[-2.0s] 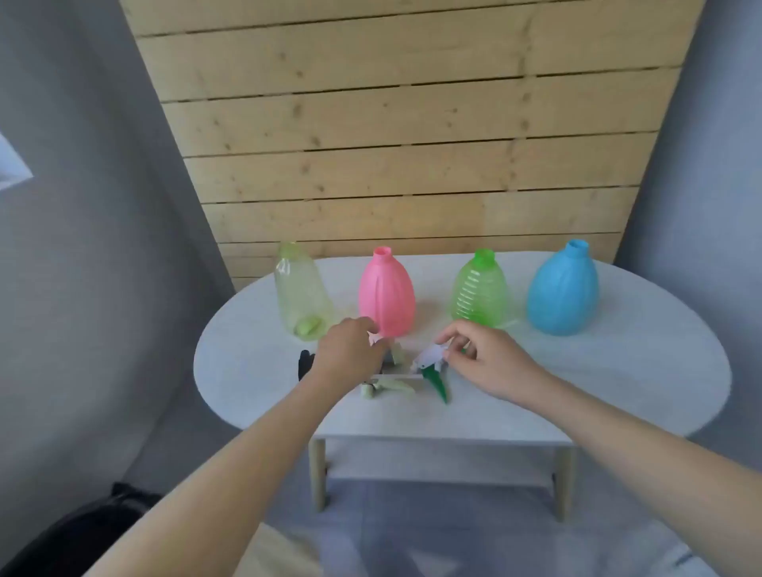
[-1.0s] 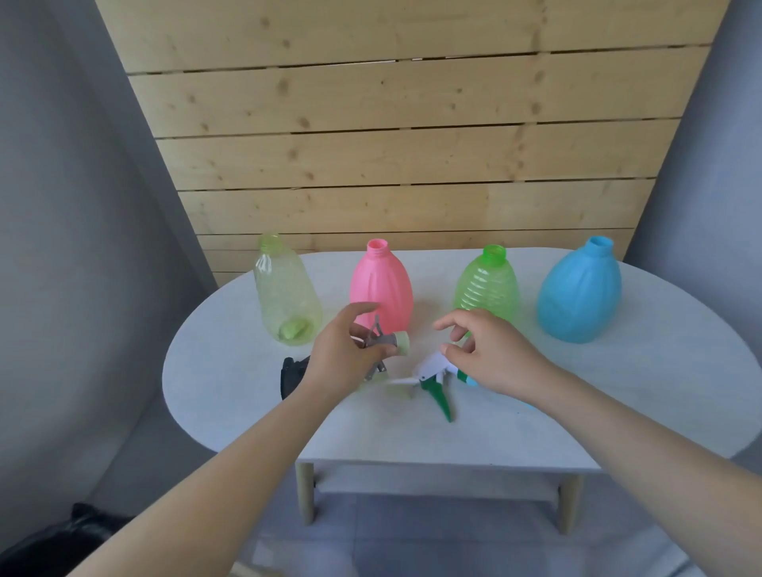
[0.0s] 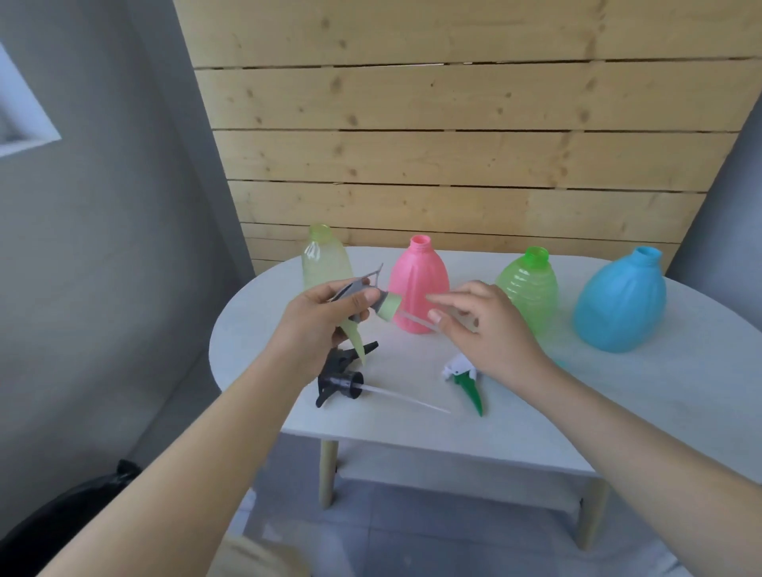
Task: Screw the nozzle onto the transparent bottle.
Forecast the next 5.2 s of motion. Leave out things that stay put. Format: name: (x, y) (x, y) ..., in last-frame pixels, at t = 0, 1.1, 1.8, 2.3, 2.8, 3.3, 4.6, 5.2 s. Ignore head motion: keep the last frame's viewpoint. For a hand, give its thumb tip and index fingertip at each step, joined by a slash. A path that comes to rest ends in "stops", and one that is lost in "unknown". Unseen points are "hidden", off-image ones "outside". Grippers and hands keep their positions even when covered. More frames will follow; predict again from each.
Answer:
transparent pale green bottle: (326, 264) (343, 254) (559, 369) (584, 362) (572, 365) (539, 352) (518, 326) (501, 317)
grey and pale green spray nozzle: (357, 299) (263, 289) (309, 281) (319, 274) (343, 281) (437, 315) (406, 322) (386, 325)
left hand: (376, 296)/(374, 291) (281, 274)/(282, 279) (316, 262)/(321, 268) (319, 254)/(327, 260) (346, 263)/(357, 270) (448, 309)/(443, 306) (451, 329)/(432, 322) (432, 333)/(415, 318)
right hand: (431, 309)/(423, 296) (325, 259)/(346, 221) (513, 377)/(511, 313) (556, 382)/(545, 306) (536, 389)/(531, 313) (508, 380)/(501, 310) (541, 344)/(526, 285) (542, 324)/(527, 278)

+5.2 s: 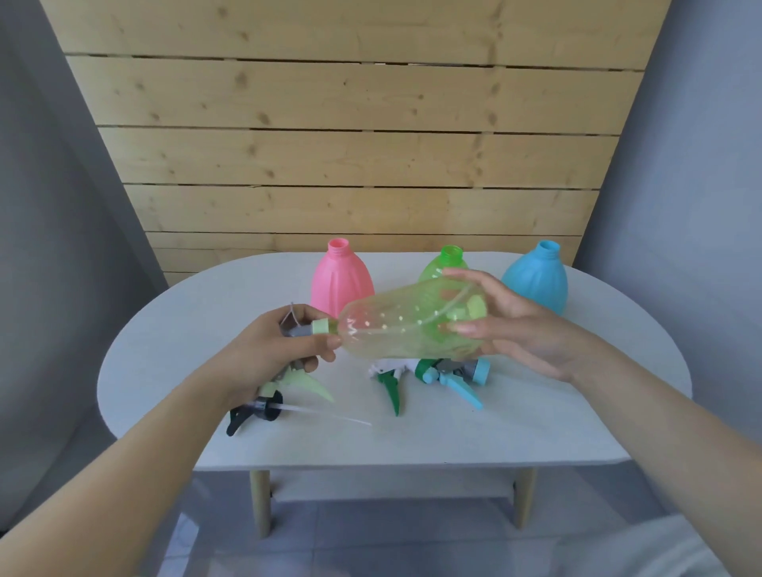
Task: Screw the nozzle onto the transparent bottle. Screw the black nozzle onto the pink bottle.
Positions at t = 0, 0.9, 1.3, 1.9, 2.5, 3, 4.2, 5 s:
transparent pale green bottle: (412, 320) (417, 337) (408, 330) (315, 280) (238, 277) (242, 284) stops
grey and pale green spray nozzle: (293, 339) (297, 342) (279, 330) (230, 176) (211, 185) (217, 202) stops
pink bottle: (341, 280) (341, 280) (341, 280) (341, 280) (341, 280) (341, 280) (341, 280) (402, 318)
black spray nozzle: (254, 410) (254, 410) (254, 410) (254, 410) (254, 410) (254, 410) (261, 386) (241, 332)
left hand: (344, 343)/(332, 327) (345, 352)/(325, 333) (328, 312)/(331, 308) (325, 275)/(320, 248) (273, 279)/(239, 254) (276, 293)/(235, 260) (286, 375)/(251, 377) (254, 308)/(257, 310)
right hand: (452, 324)/(439, 278) (447, 306)/(432, 320) (447, 297)/(426, 321) (363, 292)/(333, 291) (310, 324)/(312, 308) (319, 348)/(311, 329) (331, 315)/(377, 268) (383, 345)/(393, 265)

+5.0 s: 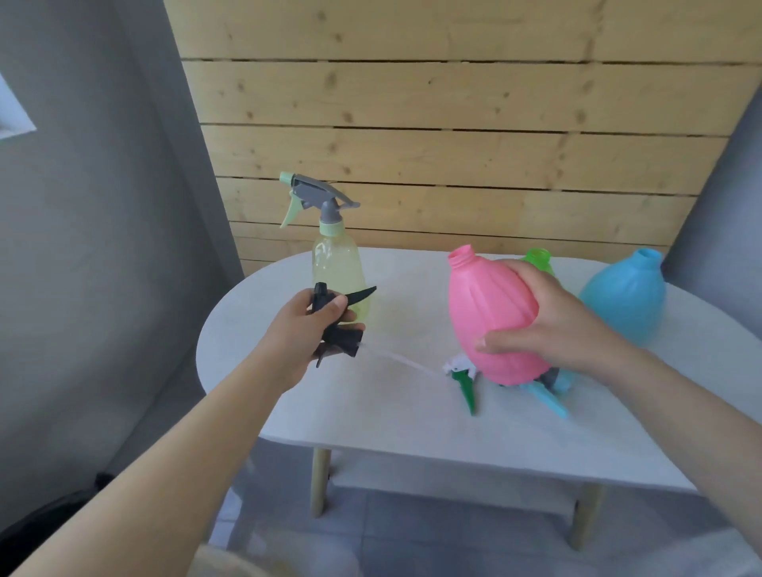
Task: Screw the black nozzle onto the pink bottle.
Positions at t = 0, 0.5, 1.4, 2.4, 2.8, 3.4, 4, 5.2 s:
pink bottle: (493, 318) (599, 375) (540, 363) (527, 327) (518, 335) (509, 315) (505, 321) (497, 321)
black spray nozzle: (335, 319) (372, 293) (454, 312) (419, 289) (416, 289) (401, 286) stops
left hand: (341, 298)/(342, 299) (369, 266)/(374, 271) (458, 290)/(457, 290) (456, 315)/(452, 271) (451, 327)/(428, 279) (439, 316)/(422, 271) (433, 317)/(418, 275) (424, 310)/(418, 278)
right hand: (471, 343)/(484, 264) (595, 419)/(561, 325) (539, 409)/(507, 313) (545, 360)/(534, 275) (562, 285)/(513, 322) (573, 288)/(538, 268) (568, 304)/(533, 274) (531, 323)/(514, 288)

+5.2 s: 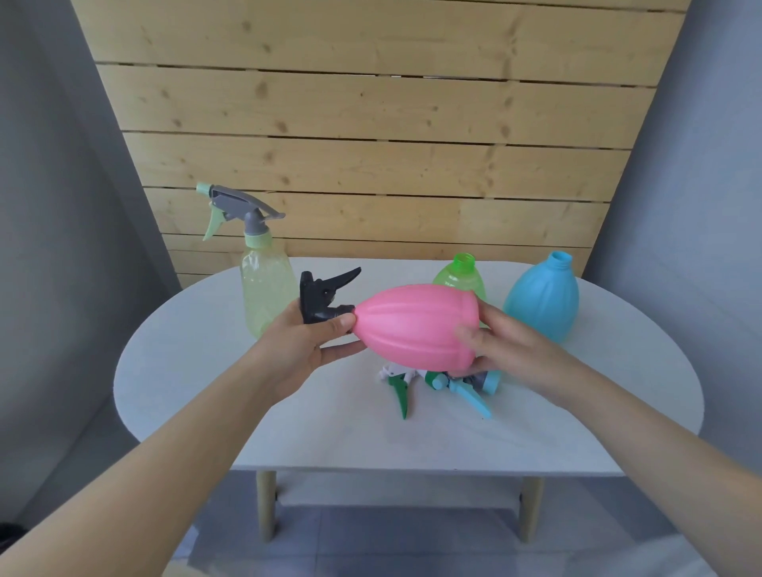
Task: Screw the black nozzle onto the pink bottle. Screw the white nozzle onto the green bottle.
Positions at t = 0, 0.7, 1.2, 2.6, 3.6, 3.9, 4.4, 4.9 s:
pink bottle: (419, 326) (421, 324) (415, 333) (358, 305) (367, 298) stops
black spray nozzle: (323, 297) (324, 281) (329, 263) (344, 230) (356, 230) stops
white and green spray nozzle: (399, 377) (399, 377) (399, 377) (399, 377) (399, 377) (399, 377) (413, 362) (385, 347)
left hand: (353, 319)/(349, 287) (345, 302)/(345, 282) (347, 299)/(350, 262) (367, 300)/(338, 266) (388, 299)/(336, 274) (389, 331)/(371, 329) (419, 374)/(407, 362) (389, 352)/(388, 353)
right hand: (447, 327)/(439, 293) (449, 331)/(448, 293) (441, 358)/(440, 308) (387, 270)/(379, 275) (404, 281)/(400, 307) (437, 328)/(417, 320) (466, 371)/(455, 362) (455, 330)/(485, 312)

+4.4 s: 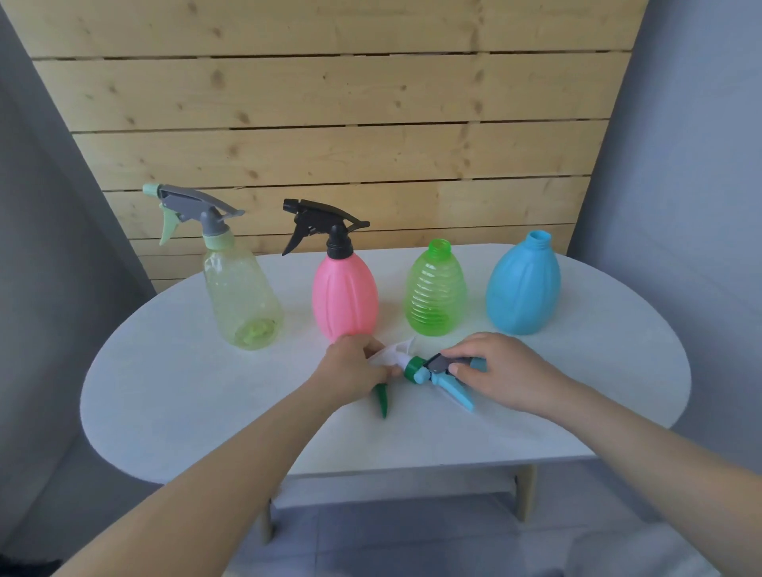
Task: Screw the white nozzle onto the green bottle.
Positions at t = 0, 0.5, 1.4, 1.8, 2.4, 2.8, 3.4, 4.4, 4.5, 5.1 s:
green ribbed bottle: (436, 289) (436, 289) (474, 339) (500, 374) (491, 368) (473, 373) (452, 362) (449, 367) (437, 342) (414, 327)
white and green spray nozzle: (391, 358) (358, 345) (284, 327) (262, 313) (255, 308) (284, 320) (355, 352) (332, 353) (319, 345) (301, 349)
grey and blue spray nozzle: (449, 368) (432, 388) stops
left hand: (401, 368)/(389, 356) (367, 348)/(368, 349) (314, 319)/(323, 315) (285, 306)/(296, 307) (275, 301)/(290, 303) (306, 310)/(318, 311) (385, 350)/(376, 339) (379, 361)/(375, 357) (367, 345)/(362, 343) (352, 345)/(347, 332)
right hand: (449, 362)/(438, 353) (436, 320)/(466, 299) (459, 384)/(439, 291) (507, 422)/(457, 337) (497, 413)/(451, 330) (480, 419)/(435, 332) (457, 407)/(442, 327) (435, 360)/(422, 310) (446, 344)/(432, 296) (455, 333)/(432, 282)

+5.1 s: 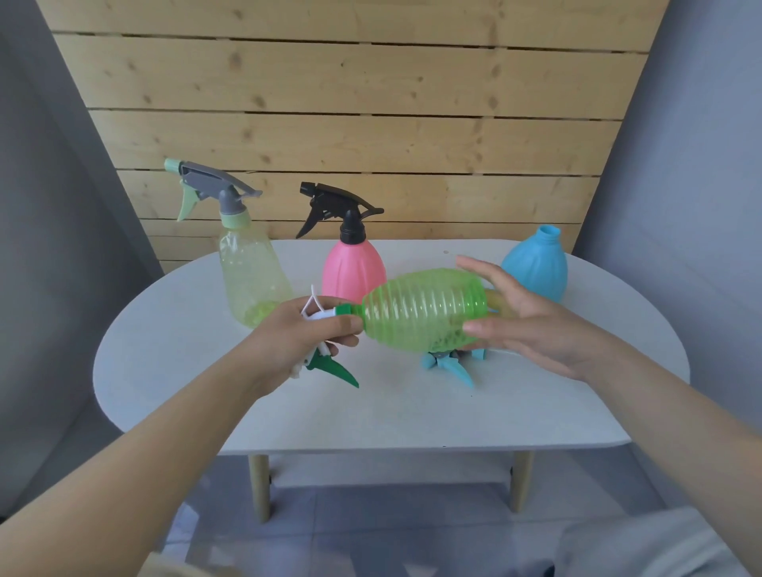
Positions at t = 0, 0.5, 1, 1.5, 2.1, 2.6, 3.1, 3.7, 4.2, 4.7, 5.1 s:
green ribbed bottle: (426, 310) (432, 309) (434, 314) (435, 339) (431, 319) (433, 330) (433, 327) (426, 323) (424, 322) (425, 324) (425, 329)
white and green spray nozzle: (318, 325) (324, 329) (321, 324) (323, 339) (322, 330) (326, 339) (326, 335) (318, 330) stops
left hand: (364, 326)/(359, 315) (371, 330)/(362, 319) (368, 327)/(359, 313) (370, 349)/(361, 330) (374, 340)/(359, 319) (371, 348)/(363, 325) (376, 347)/(357, 318) (368, 342)/(351, 316) (370, 341)/(353, 322) (365, 347)/(348, 325) (364, 341)/(347, 324)
right hand: (466, 318)/(444, 269) (459, 339)/(448, 267) (457, 336)/(445, 276) (466, 287)/(450, 343) (454, 312)/(442, 287) (469, 284)/(440, 299) (461, 292)/(445, 320) (454, 306)/(438, 308) (446, 340)/(435, 285) (450, 316)/(433, 306) (446, 309)/(425, 324)

